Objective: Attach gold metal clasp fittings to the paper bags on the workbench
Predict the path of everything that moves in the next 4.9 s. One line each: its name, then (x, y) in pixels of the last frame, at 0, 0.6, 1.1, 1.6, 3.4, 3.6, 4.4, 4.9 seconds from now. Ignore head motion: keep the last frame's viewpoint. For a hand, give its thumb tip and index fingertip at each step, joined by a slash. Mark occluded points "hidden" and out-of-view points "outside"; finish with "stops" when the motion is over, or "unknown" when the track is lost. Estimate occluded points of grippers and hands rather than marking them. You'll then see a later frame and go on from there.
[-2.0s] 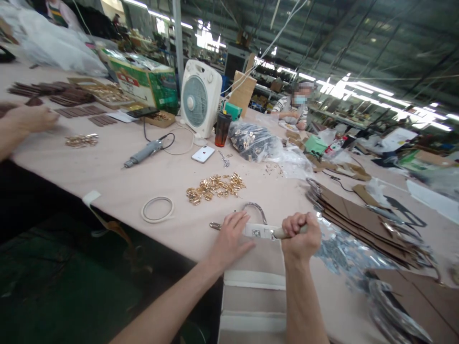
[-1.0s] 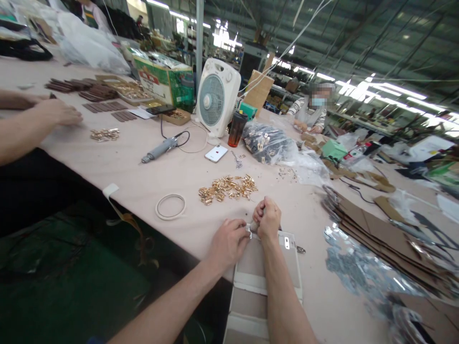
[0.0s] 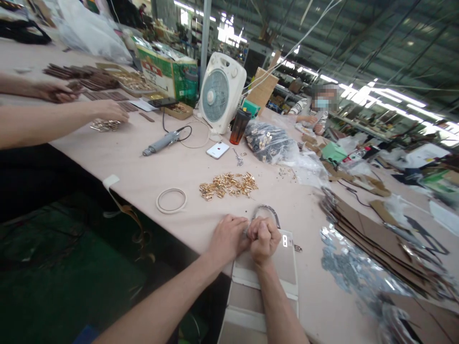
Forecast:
beige bag panel with handle: (250, 296) (250, 296) (250, 296) (250, 296) hidden (261, 282) (257, 301) (257, 301)
beige wrapped hand tool: (257, 231) (259, 220) (262, 219) (293, 232) hidden (321, 262) stops
long white tape strip with tan backing: (126, 210) (126, 210) (126, 210) hidden (105, 243) (105, 260) (151, 312) (156, 310)
left hand: (250, 239)/(251, 233) (254, 245)/(252, 226) (253, 244)/(252, 227) (257, 241)/(252, 222) (96, 186)/(98, 192) (135, 199)/(136, 205) (276, 310)/(275, 312) (277, 310)/(276, 312)
right hand: (261, 224)/(256, 238) (272, 201)/(267, 214) (270, 204)/(263, 219) (308, 216)/(295, 225) unknown

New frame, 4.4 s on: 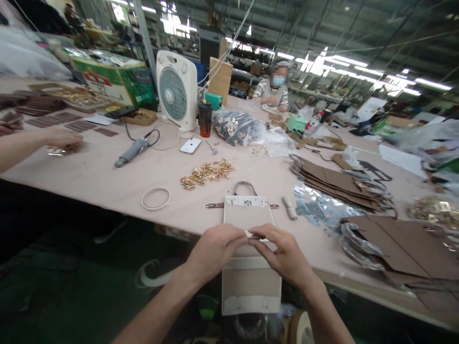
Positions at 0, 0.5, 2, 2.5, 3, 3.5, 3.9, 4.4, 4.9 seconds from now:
long white tape strip with tan backing: (159, 279) (167, 277) (181, 266) (179, 265) (176, 266) (164, 271) (161, 276) (157, 279) (162, 274)
left hand: (247, 240)/(250, 244) (251, 242)/(253, 245) (247, 234)/(250, 239) (247, 233)/(251, 237) (243, 237)/(245, 217) (234, 244)/(244, 213) (236, 241)/(242, 215) (239, 236)/(242, 244) (235, 228)/(236, 236)
right hand: (253, 242)/(248, 236) (257, 243)/(255, 244) (263, 197)/(263, 201) (260, 202)/(260, 199) (258, 198)/(258, 197) (249, 231)/(243, 221) (243, 235)/(236, 233) (245, 236)/(241, 239) (261, 212)/(259, 212)

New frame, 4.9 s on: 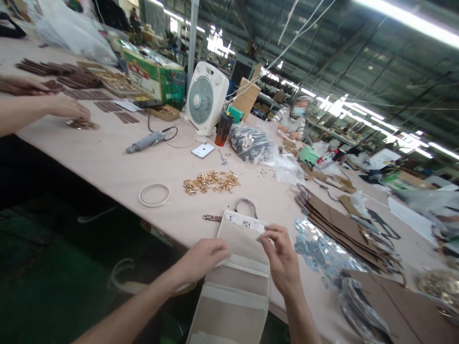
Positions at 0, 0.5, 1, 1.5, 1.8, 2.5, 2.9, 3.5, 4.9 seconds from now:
long white tape strip with tan backing: (136, 288) (144, 283) (145, 280) (145, 280) (134, 287) (121, 296) (121, 295) (123, 294) (134, 284)
left hand: (229, 252)/(227, 261) (228, 253)/(227, 262) (227, 252)/(227, 261) (229, 251)/(230, 259) (224, 254)/(227, 233) (217, 265)/(228, 230) (219, 262)/(225, 265) (220, 255)/(220, 262) (219, 254)/(220, 263)
right hand: (262, 241)/(259, 240) (248, 218)/(246, 221) (245, 220)/(244, 221) (248, 216)/(244, 216) (252, 216)/(250, 212) (223, 266)/(216, 259) (226, 264)/(221, 266) (240, 252)/(237, 253) (229, 213)/(232, 206)

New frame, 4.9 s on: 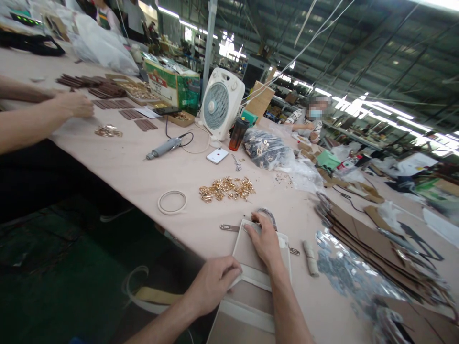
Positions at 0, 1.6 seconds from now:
long white tape strip with tan backing: (156, 298) (150, 264)
left hand: (241, 272)/(241, 280) (149, 210)/(145, 200)
right hand: (248, 224)/(250, 216) (228, 295)/(221, 294)

